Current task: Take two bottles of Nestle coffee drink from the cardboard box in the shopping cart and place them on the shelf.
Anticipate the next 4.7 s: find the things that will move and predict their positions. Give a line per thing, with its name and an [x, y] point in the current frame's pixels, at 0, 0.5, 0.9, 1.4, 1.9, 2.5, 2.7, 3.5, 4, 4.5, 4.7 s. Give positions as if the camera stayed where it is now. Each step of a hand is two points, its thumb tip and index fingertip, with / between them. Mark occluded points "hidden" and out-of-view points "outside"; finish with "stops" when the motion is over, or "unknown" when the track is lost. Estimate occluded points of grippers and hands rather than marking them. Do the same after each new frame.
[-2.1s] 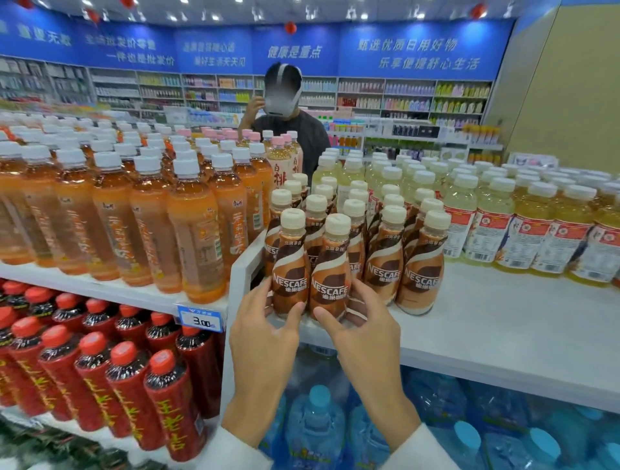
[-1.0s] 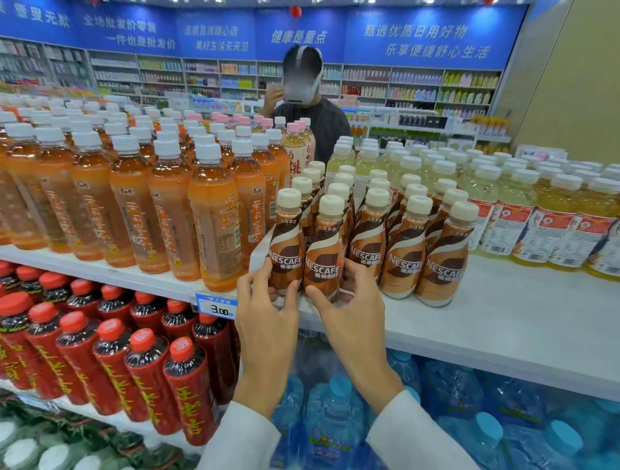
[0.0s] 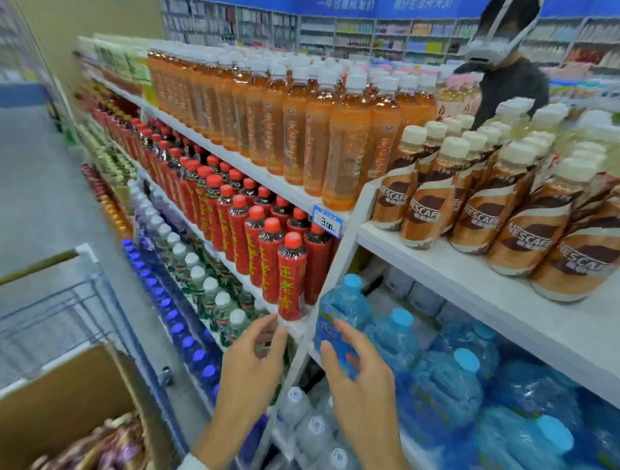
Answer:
purple-label Nescafe bottle: hidden hidden outside outside outside outside outside outside [110, 410] outside outside
purple-label Nescafe bottle: hidden hidden [105, 455] [105, 455] [105, 455] [107, 455] [101, 456] [86, 463] [172, 390] outside outside
left hand: [280, 329]/[279, 316] outside/[114, 461] outside outside outside outside outside outside [132, 427]/[133, 397] outside/[440, 469] outside
right hand: [318, 347]/[326, 322] [208, 448]/[213, 428] outside/[109, 460] outside [95, 466]/[102, 454] outside outside outside/[96, 460] [123, 434]/[163, 393] outside outside

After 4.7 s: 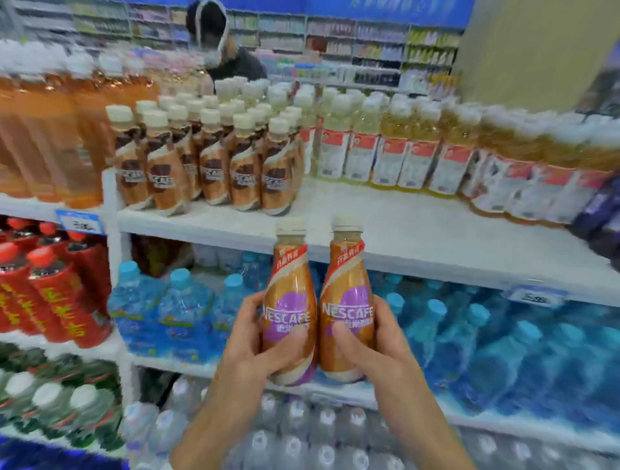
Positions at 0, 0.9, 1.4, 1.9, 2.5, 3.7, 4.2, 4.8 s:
purple-label Nescafe bottle: [290, 305] [333, 184] [336, 172] [336, 162] [336, 162] [334, 158] stops
purple-label Nescafe bottle: [346, 301] [369, 190] [368, 177] [365, 166] stops
left hand: [313, 349]/[288, 300] [342, 211]/[331, 182] [343, 203]/[331, 184] [339, 191]/[327, 171] [340, 190]/[325, 171] [341, 186]/[328, 171] [316, 242]/[303, 218] outside
right hand: [334, 335]/[336, 301] [355, 213]/[366, 191] [356, 199]/[372, 182] [359, 187]/[372, 169] [358, 187]/[372, 169] [354, 185]/[367, 172] [337, 245]/[348, 221] outside

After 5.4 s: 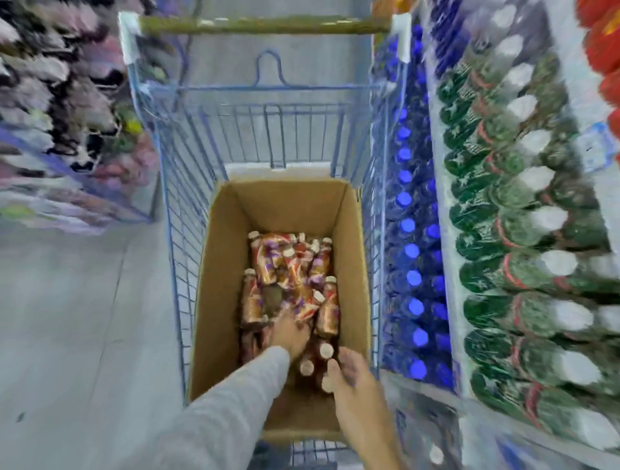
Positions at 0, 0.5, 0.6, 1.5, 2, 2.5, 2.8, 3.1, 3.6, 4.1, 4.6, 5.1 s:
purple-label Nescafe bottle: [305, 310] [300, 310] [283, 305] [257, 322] outside hidden hidden hidden hidden hidden hidden hidden
purple-label Nescafe bottle: [295, 273] [295, 273] [295, 273] [298, 296] outside hidden hidden hidden hidden hidden hidden hidden
left hand: [306, 320]/[297, 311] [302, 326]/[292, 316] [297, 321]/[283, 314] [276, 344]/[267, 319] outside unknown
right hand: [328, 362]/[331, 351] [318, 335]/[322, 325] [313, 316]/[318, 308] [289, 307]/[306, 296] outside unknown

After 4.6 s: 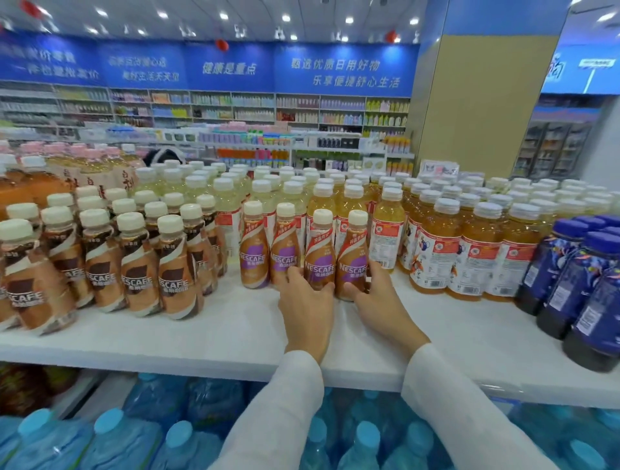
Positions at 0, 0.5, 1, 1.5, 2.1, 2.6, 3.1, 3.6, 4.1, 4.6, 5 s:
left hand: [332, 276]/[304, 263] [327, 272]/[300, 262] [325, 274]/[296, 259] [326, 273]/[297, 259] [322, 270]/[300, 262] [171, 379]/[162, 362] outside unknown
right hand: [343, 283]/[354, 255] [340, 278]/[352, 254] [340, 277]/[356, 258] [340, 276]/[356, 255] [346, 280]/[360, 262] [304, 350]/[307, 324] outside outside outside outside outside

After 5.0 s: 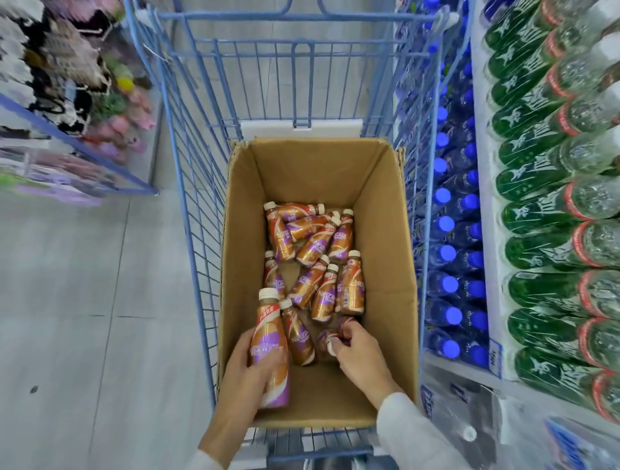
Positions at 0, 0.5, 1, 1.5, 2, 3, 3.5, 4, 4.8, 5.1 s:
purple-label Nescafe bottle: [270, 349] [255, 361] [259, 352] [373, 359] hidden hidden hidden hidden hidden hidden
purple-label Nescafe bottle: [325, 294] [326, 286] [323, 293] [467, 387] hidden hidden hidden hidden hidden hidden
left hand: [288, 349]/[266, 330] [280, 363]/[248, 333] [285, 357]/[251, 327] [445, 447]/[419, 350] unknown
right hand: [333, 336]/[334, 326] [310, 300]/[326, 297] [310, 302]/[324, 304] outside/[459, 398] unknown

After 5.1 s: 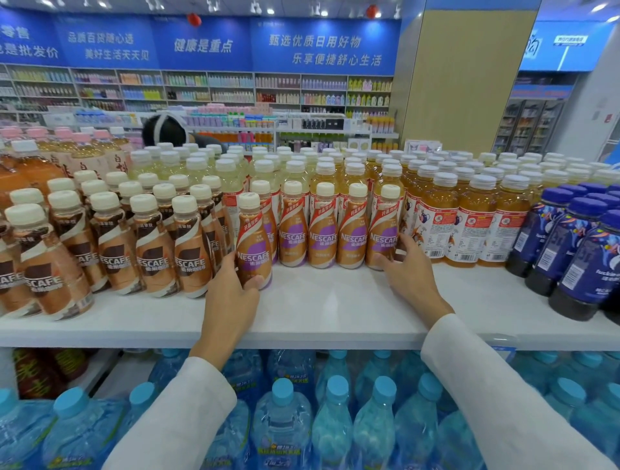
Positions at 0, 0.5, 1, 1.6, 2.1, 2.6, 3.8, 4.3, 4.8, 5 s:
purple-label Nescafe bottle: [384, 229] [384, 228] [385, 228] [379, 241] [379, 241] hidden hidden hidden hidden hidden
left hand: [260, 274]/[240, 249] [258, 269]/[242, 244] [259, 268]/[242, 241] [252, 285]/[234, 263] outside outside outside unknown
right hand: [375, 251]/[393, 231] [374, 251]/[393, 230] [375, 252]/[394, 230] [387, 273]/[395, 262] [289, 436]/[286, 418] outside outside unknown

